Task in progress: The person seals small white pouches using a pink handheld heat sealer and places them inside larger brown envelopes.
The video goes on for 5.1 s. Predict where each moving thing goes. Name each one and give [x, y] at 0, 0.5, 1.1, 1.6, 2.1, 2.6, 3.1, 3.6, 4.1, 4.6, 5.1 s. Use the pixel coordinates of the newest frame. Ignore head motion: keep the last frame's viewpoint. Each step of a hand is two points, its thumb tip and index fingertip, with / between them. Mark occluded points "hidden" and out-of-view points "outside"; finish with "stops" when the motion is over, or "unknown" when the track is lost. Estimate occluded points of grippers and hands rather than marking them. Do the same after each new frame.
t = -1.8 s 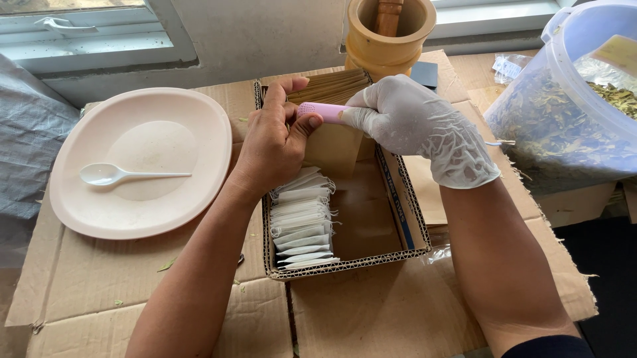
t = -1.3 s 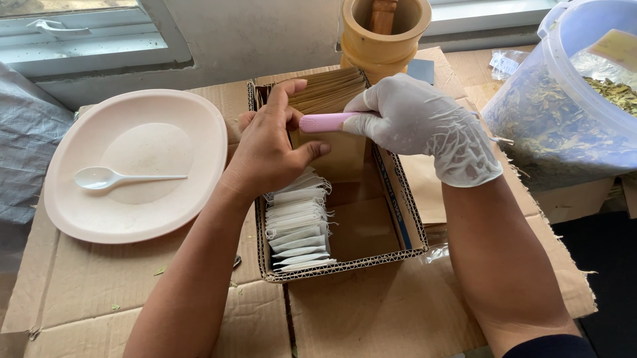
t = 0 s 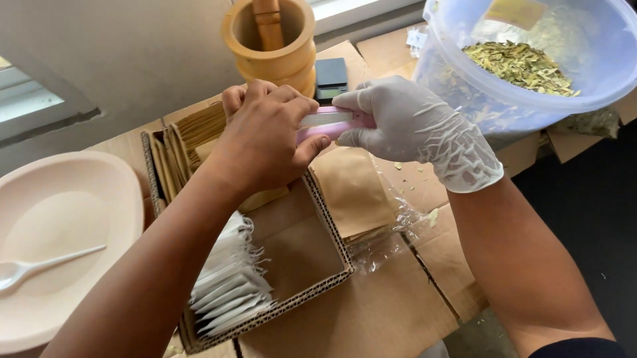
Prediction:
pink handheld heat sealer: [336, 123] [346, 123] [350, 135] [362, 133] [360, 133] [344, 137] [340, 146] [335, 156] [328, 171] stops
brown paper envelope: [211, 155] [211, 155] [211, 155] [211, 155] [211, 155] [211, 155] [211, 155] [231, 177] [214, 146] [233, 176] [250, 171]
left hand: [328, 139]/[317, 113] [333, 144]/[319, 132] [331, 143]/[319, 146] [346, 150]/[333, 149] [344, 154]/[335, 147] [313, 144]/[305, 111] [213, 172]/[198, 167] [212, 179]/[190, 139] [185, 166]/[185, 152] [197, 174]/[203, 149] [211, 169]/[223, 164]
right hand: [337, 140]/[348, 128] [346, 138]/[337, 116] [355, 132]/[342, 117] [363, 146]/[351, 140] [361, 144]/[352, 137] [330, 142]/[318, 128] [258, 167]/[230, 131] [237, 157]/[208, 138] [258, 140]/[232, 79] [254, 154]/[226, 138] [273, 156]/[253, 138]

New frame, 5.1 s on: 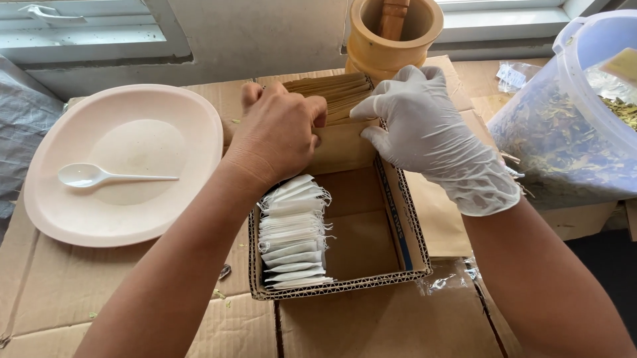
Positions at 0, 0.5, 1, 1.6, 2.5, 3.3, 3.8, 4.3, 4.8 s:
brown paper envelope: [340, 147] [337, 154] [338, 155] [337, 155] [333, 149] [336, 152] [317, 161] stops
left hand: [306, 134]/[316, 132] [302, 147]/[302, 142] [307, 144]/[293, 137] [295, 140]/[302, 133] [305, 140]/[315, 112] [303, 157]/[307, 104] [300, 151]/[306, 99] [293, 176]/[294, 132] [267, 187]/[281, 177]
right hand: [366, 139]/[354, 116] [358, 147]/[359, 120] [359, 155]/[352, 112] [362, 159]/[364, 122] [360, 153]/[351, 121] [363, 152]/[350, 110] [361, 155]/[354, 109] [337, 176]/[326, 142] [310, 178]/[280, 178]

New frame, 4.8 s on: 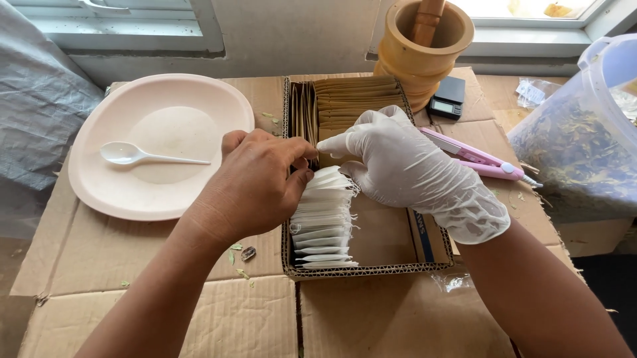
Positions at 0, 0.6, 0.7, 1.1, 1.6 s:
small white tea pouch: [324, 172] [328, 160] [334, 155] [385, 155] [378, 163]
left hand: [304, 172]/[316, 164] [308, 165]/[314, 158] [323, 161]/[323, 149] [370, 139]/[370, 143] [362, 144]/[352, 145]
right hand: [343, 167]/[315, 166] [343, 146]/[335, 147] [353, 139]/[346, 137] [410, 136]/[399, 128] [395, 145]/[383, 137]

